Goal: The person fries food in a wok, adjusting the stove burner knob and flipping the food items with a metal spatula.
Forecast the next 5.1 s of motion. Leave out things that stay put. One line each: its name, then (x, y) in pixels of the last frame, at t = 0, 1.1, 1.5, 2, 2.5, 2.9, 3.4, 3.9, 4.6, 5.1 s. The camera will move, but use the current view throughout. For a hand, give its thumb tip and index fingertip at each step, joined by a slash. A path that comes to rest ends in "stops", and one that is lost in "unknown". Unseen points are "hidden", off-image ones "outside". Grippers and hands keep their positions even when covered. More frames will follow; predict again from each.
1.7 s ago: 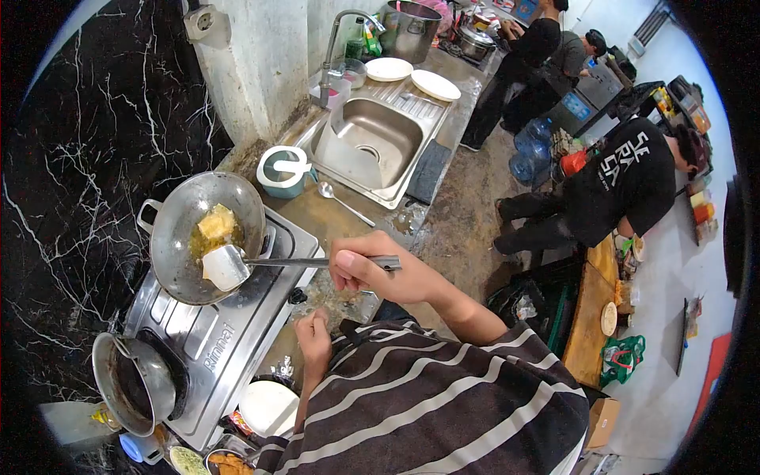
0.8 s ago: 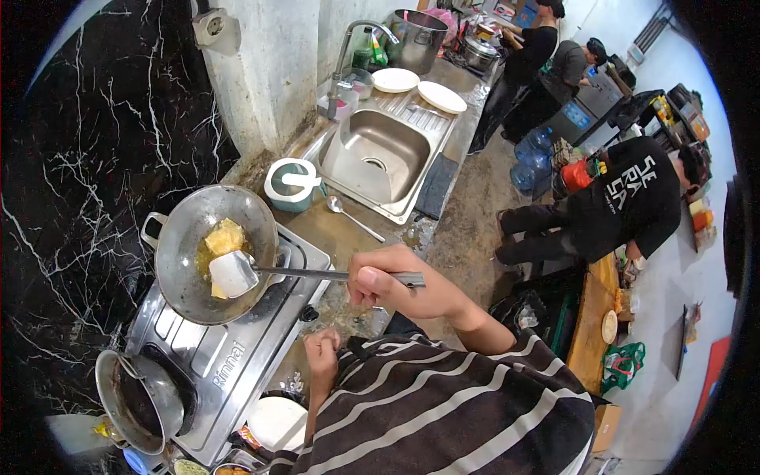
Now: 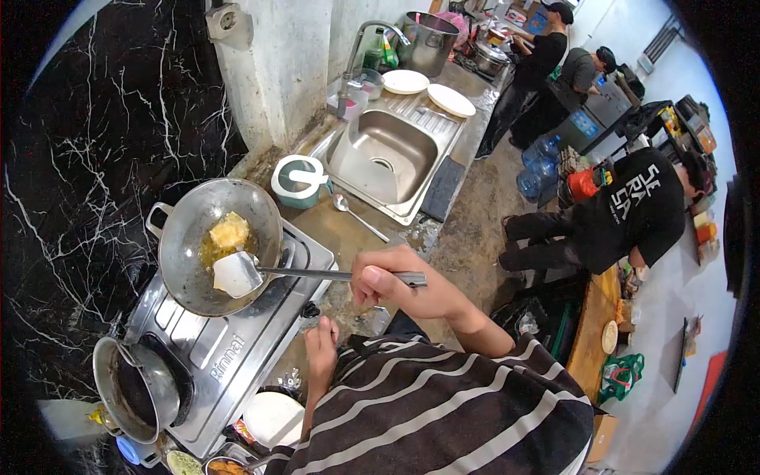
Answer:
metal spatula: (297, 273) (294, 272) (261, 249) (261, 253) (271, 248) stops
left hand: (323, 316)/(331, 342) (324, 327)/(338, 341) (302, 341)/(321, 354) (309, 342)/(325, 352) (337, 343)/(344, 352) (415, 349)/(418, 348) (509, 416)/(505, 419) (532, 444)/(529, 443) (586, 370)/(581, 375) (609, 321)/(604, 328)
right hand: (365, 268)/(372, 292) (359, 268)/(365, 289) (328, 234)/(325, 261) (304, 231)/(301, 245) (351, 268)/(351, 248) (480, 332)/(474, 342) (530, 427)/(527, 433) (546, 458)/(538, 459) (590, 388)/(584, 394) (614, 341)/(609, 344)

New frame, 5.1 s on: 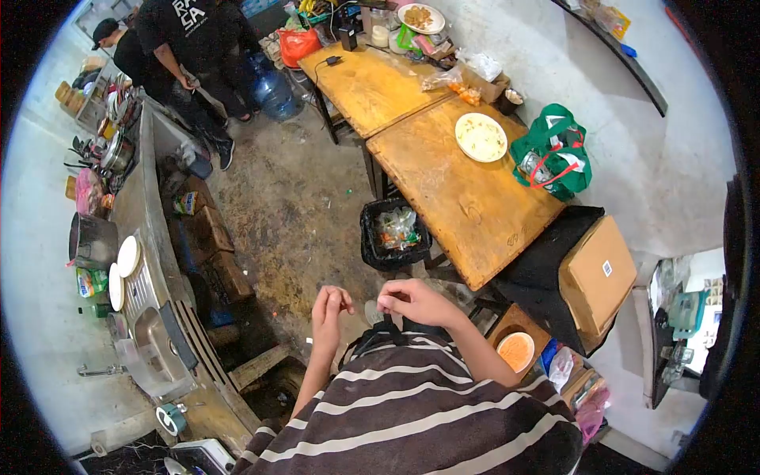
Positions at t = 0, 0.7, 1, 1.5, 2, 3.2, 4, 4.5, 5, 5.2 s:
left hand: (334, 291)/(344, 301) (335, 304)/(341, 311) (290, 421)/(290, 419) outside outside outside outside stops
right hand: (382, 298)/(384, 305) (354, 312)/(351, 298) (299, 425)/(299, 422) outside outside/(183, 474) outside outside outside stops

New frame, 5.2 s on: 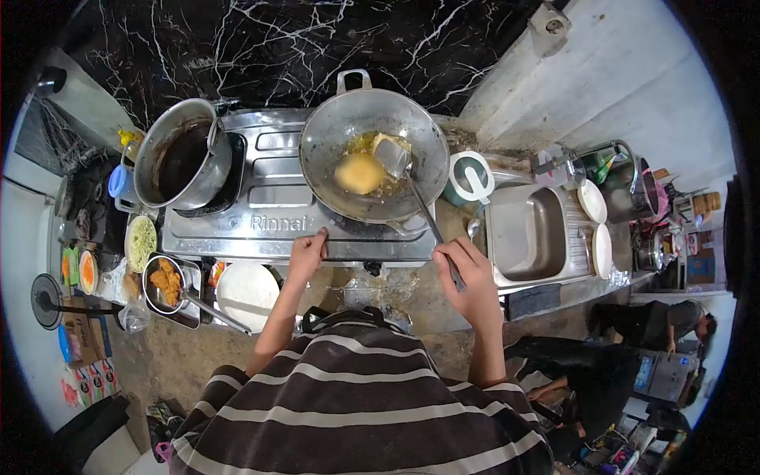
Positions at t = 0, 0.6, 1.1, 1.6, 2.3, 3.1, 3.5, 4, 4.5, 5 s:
metal spatula: (419, 198) (439, 182) (436, 154) (432, 163) (421, 198) (417, 211) (413, 212) (417, 215) (419, 212) (423, 209)
right hand: (439, 258)/(440, 253) (458, 231)/(463, 230) (448, 147)/(461, 153) (443, 133)/(452, 143) (484, 260)/(462, 258) (479, 280)/(453, 293) (478, 280)/(453, 297) (478, 280)/(455, 295) (476, 274)/(452, 290) (477, 273)/(454, 289)

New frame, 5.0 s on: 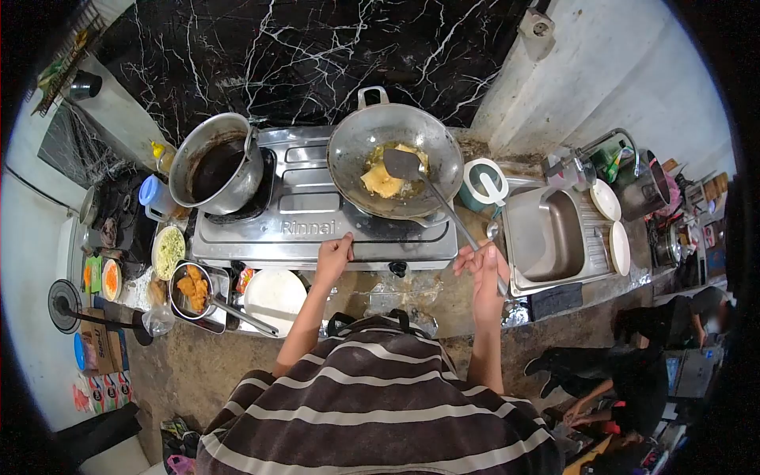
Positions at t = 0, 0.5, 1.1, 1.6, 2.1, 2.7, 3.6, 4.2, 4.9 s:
metal spatula: (442, 201) (447, 199) (438, 200) (432, 198) (428, 198) (456, 178) (450, 154) (432, 177) (441, 140)
battered fritter piece: (416, 158) (407, 162) (409, 157) (408, 156) (409, 158) (402, 160) (393, 158) stops
right hand: (494, 248)/(475, 268) (481, 249)/(463, 258) (464, 246)/(454, 253) (455, 239)/(448, 245) (457, 239)/(449, 247) (492, 215)/(485, 222) (477, 186)/(474, 195) (454, 220)/(450, 209) (496, 148)/(488, 165)

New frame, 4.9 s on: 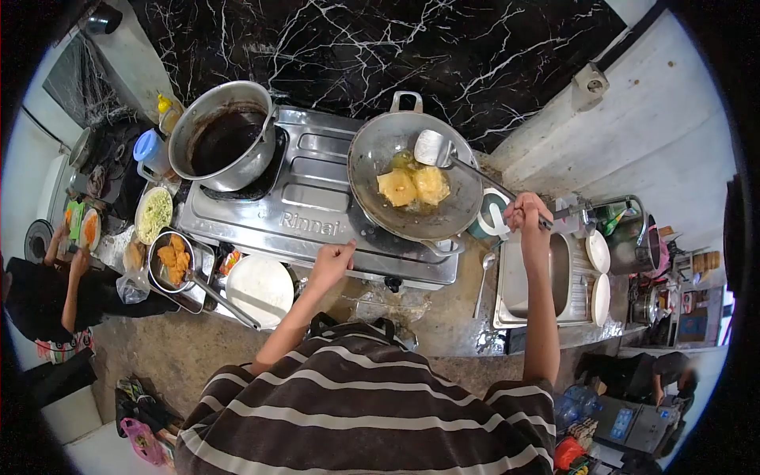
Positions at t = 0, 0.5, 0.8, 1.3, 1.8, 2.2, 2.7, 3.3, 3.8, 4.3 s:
metal spatula: (475, 172) (464, 172) (465, 179) (460, 197) (463, 197) (460, 197) (468, 190) (466, 193) stops
right hand: (528, 196)/(515, 209) (521, 188)/(512, 194) (534, 198)/(523, 204) (521, 209)/(511, 217) (520, 205)/(510, 212) (520, 210)/(509, 219) (522, 215)/(510, 223) (508, 209)/(499, 217) (520, 218)/(509, 228) (513, 213)/(500, 220)

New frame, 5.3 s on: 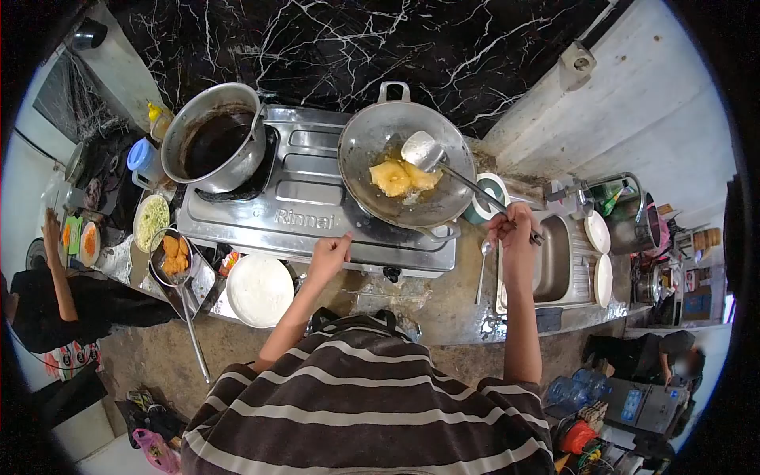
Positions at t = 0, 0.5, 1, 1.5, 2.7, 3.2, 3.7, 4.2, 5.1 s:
metal spatula: (463, 180) (483, 197) (461, 218) (453, 215) (459, 202) (467, 213) (448, 217) (420, 196) (441, 214)
battered fritter piece: (423, 177) (423, 177) (426, 172) (425, 161) (434, 169) (424, 160) (416, 171) (421, 164) (424, 164)
right hand: (521, 207)/(508, 221) (524, 246)/(507, 257) (480, 270)/(477, 275) (463, 267)/(462, 267) (476, 262)/(472, 264) (496, 271)/(475, 277) (459, 267)/(448, 274) (425, 243)/(428, 243) (451, 258)/(453, 262)

